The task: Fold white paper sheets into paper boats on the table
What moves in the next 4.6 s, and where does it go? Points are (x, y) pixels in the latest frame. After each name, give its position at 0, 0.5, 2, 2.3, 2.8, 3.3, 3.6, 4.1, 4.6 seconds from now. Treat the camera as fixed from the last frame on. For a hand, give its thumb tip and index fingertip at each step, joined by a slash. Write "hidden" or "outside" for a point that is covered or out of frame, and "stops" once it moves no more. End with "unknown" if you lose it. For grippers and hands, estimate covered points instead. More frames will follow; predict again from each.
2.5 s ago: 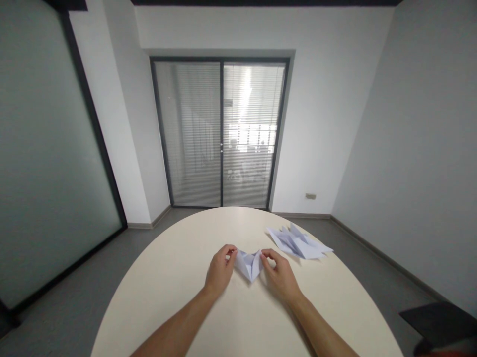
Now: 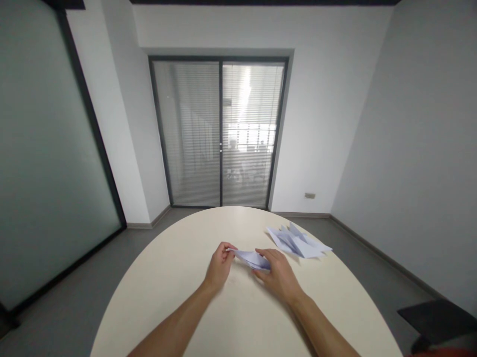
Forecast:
white paper boat: (253, 260) (252, 263) (250, 267) (250, 265) (250, 263) (267, 245) (275, 247) stops
left hand: (234, 251)/(234, 250) (240, 265)/(248, 249) (244, 265)/(245, 266) (239, 262)/(242, 260) (236, 260)/(240, 254) (232, 265)/(229, 249) (231, 266)/(227, 251) stops
right hand: (257, 272)/(256, 252) (257, 266)/(256, 261) (258, 267)/(252, 263) (263, 265)/(255, 262) (266, 266)/(259, 260) (281, 255)/(277, 247) (287, 255)/(285, 250) (286, 253)/(288, 260) (285, 252)/(287, 252)

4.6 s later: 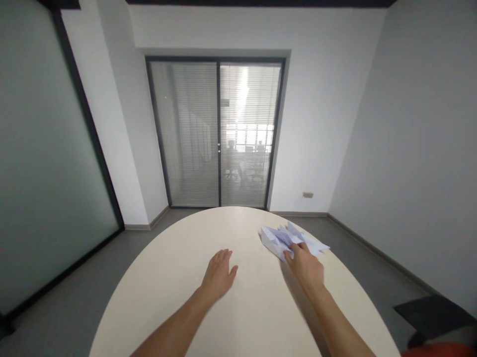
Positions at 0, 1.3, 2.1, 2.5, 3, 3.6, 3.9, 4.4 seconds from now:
white paper boat: (277, 244) (282, 245) (275, 239) (259, 241) (247, 256) (260, 267) (255, 262) (258, 268)

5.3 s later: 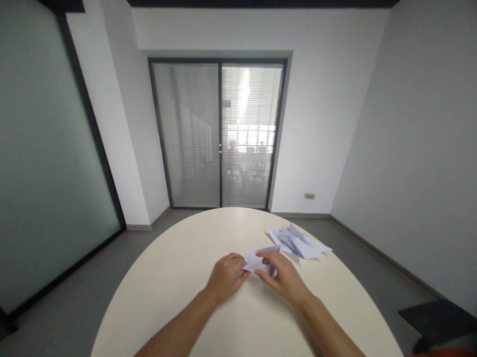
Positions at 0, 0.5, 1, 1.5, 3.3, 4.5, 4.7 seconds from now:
white paper boat: (256, 263) (254, 263) (259, 270) (257, 266) (252, 270) (255, 271) (254, 274)
left hand: (247, 271)/(247, 269) (244, 272)/(248, 272) (249, 287)/(257, 281) (245, 273)/(253, 271) (228, 269)/(243, 255) (235, 273)/(241, 254) (233, 260)/(238, 260)
right hand: (259, 270)/(257, 258) (265, 276)/(260, 274) (270, 261)/(266, 257) (273, 259)/(266, 254) unknown

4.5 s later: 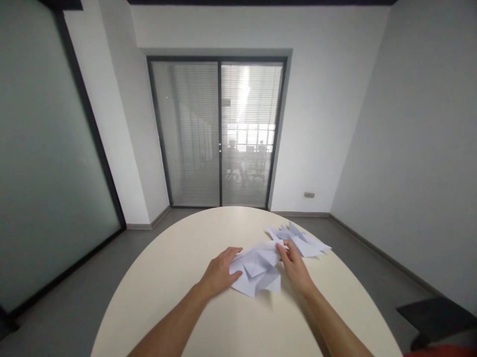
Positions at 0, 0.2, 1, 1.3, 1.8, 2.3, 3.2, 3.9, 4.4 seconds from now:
white paper boat: (257, 268) (256, 271) (252, 264) (253, 260) (255, 253) (256, 256) (211, 251) (205, 249) (205, 249)
white paper boat: (279, 235) (279, 235) (279, 235) (279, 235) hidden hidden (280, 243) (247, 249) (251, 251)
left hand: (237, 270)/(243, 252) (235, 257)/(240, 257) (227, 241)/(228, 245) (229, 243)/(228, 241) (234, 247)/(234, 252) (227, 249)/(228, 252) (223, 262)/(217, 250) (233, 241)/(232, 242) (239, 245)/(238, 243)

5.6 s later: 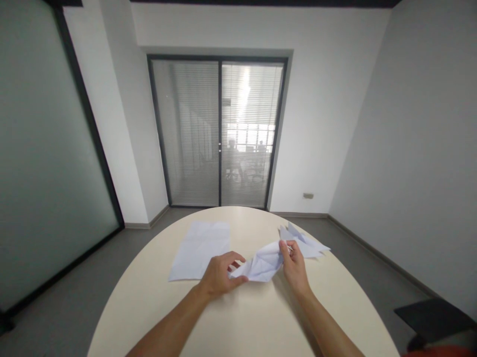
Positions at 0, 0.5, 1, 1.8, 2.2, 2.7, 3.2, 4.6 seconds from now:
white paper boat: (262, 264) (262, 265) (252, 259) (248, 259) (241, 245) (238, 249) (246, 257) hidden
left hand: (247, 277)/(246, 260) (250, 285)/(252, 273) (234, 248)/(234, 255) (232, 249)/(233, 252) (221, 240)/(221, 245) (217, 239)/(218, 239) (225, 249)/(222, 241) unknown
right hand: (282, 243)/(281, 247) (281, 242)/(280, 244) (276, 251)/(272, 247) (270, 255)/(268, 258) (278, 249)/(277, 251) (281, 249)/(280, 250) (284, 246)/(283, 248) (287, 242)/(281, 239)

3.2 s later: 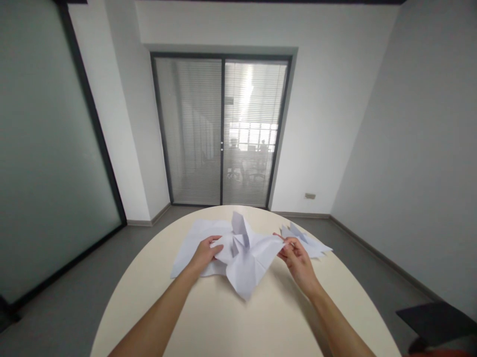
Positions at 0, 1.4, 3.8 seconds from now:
white paper boat: (246, 255) hidden (260, 274)
right hand: (286, 245)/(284, 246) (288, 240)/(282, 237) (292, 238)/(288, 237)

